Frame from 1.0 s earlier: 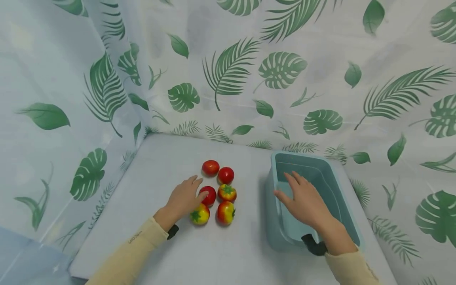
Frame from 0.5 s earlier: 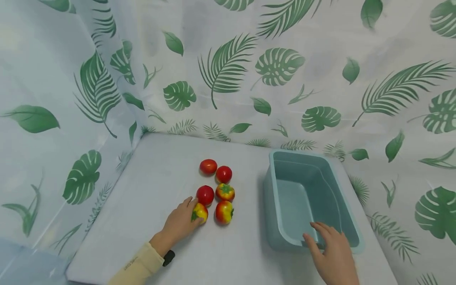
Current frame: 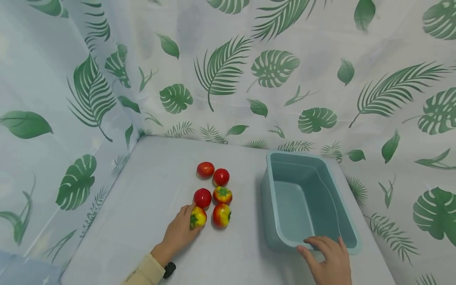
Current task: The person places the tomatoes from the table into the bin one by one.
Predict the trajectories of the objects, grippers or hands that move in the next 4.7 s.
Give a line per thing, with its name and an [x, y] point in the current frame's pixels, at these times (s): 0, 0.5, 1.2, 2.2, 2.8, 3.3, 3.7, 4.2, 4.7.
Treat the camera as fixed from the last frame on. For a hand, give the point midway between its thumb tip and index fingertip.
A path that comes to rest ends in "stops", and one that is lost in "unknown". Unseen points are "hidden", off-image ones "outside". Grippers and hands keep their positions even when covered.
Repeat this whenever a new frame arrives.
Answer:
yellow-red tomato with green stem: [198, 217] [193, 210] [206, 197] [260, 190] [284, 203] [290, 212] [287, 214] [280, 224] [280, 224]
left hand: [206, 215] [202, 208] [217, 194] [268, 188] [296, 202] [302, 212] [299, 213] [291, 210] [257, 201]
right hand: [309, 243] [306, 240] [302, 240] [300, 237] stops

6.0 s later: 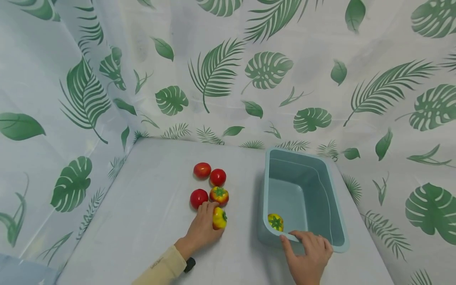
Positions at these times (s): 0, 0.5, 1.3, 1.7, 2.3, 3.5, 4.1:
yellow-red tomato with green stem: [219, 218] [227, 202] [245, 182] [267, 178] [284, 189] [301, 224] [301, 224]
left hand: [229, 216] [236, 200] [254, 181] [275, 177] [294, 189] [288, 188] [264, 185]

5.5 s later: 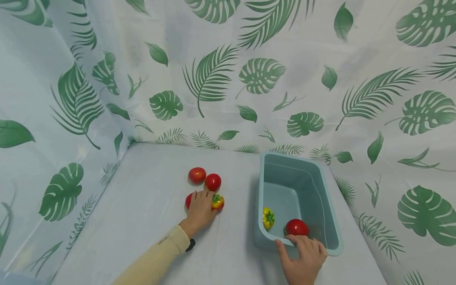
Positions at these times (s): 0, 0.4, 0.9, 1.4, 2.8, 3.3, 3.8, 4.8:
yellow-red tomato with green stem: [217, 203] [218, 203] [222, 193] [234, 186] [289, 212] [289, 218] [279, 231] [279, 231]
left hand: [224, 202] [227, 200] [230, 192] [241, 184] [299, 211] [302, 214] [281, 201] [214, 187]
right hand: [289, 237] [290, 236] [294, 236] [294, 235] [298, 239] [300, 239] [298, 238] [296, 237]

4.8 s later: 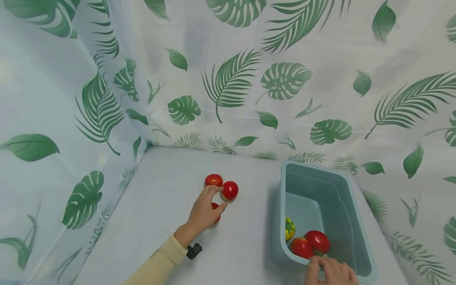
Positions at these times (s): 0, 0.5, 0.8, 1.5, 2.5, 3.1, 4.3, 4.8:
red tomato with yellow top: [214, 211] [212, 212] [212, 212] [212, 209] [226, 182] [238, 182] [298, 205] [306, 207]
left hand: [233, 196] [223, 208] [221, 212] [222, 208] [234, 182] [247, 182] [307, 204] [316, 207]

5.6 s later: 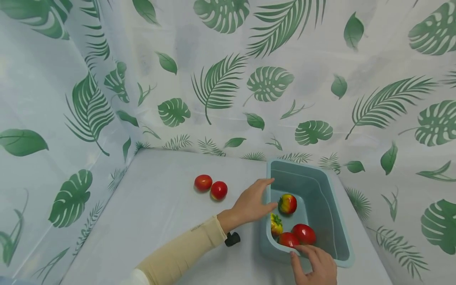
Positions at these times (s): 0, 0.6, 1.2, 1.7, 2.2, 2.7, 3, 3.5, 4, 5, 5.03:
red tomato with yellow top: [219, 191] [219, 191] [219, 191] [221, 192] [221, 193] [219, 187] [225, 184] [231, 173] [235, 165] [279, 191] [280, 192]
left hand: [283, 191] [242, 170] [232, 182] [230, 192] [231, 192] [229, 185] [234, 182] [241, 171] [243, 163] [285, 190] [286, 190]

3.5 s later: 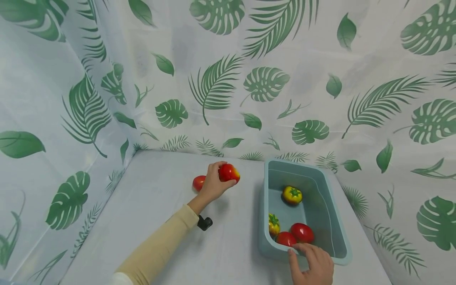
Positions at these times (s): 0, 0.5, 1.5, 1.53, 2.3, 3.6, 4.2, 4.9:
red tomato with yellow top: [229, 173] [233, 165] [276, 190] [277, 191] [287, 194] [276, 222] stops
left hand: [239, 171] [240, 163] [282, 189] [283, 189] [293, 189] [248, 175] [223, 169] [214, 180]

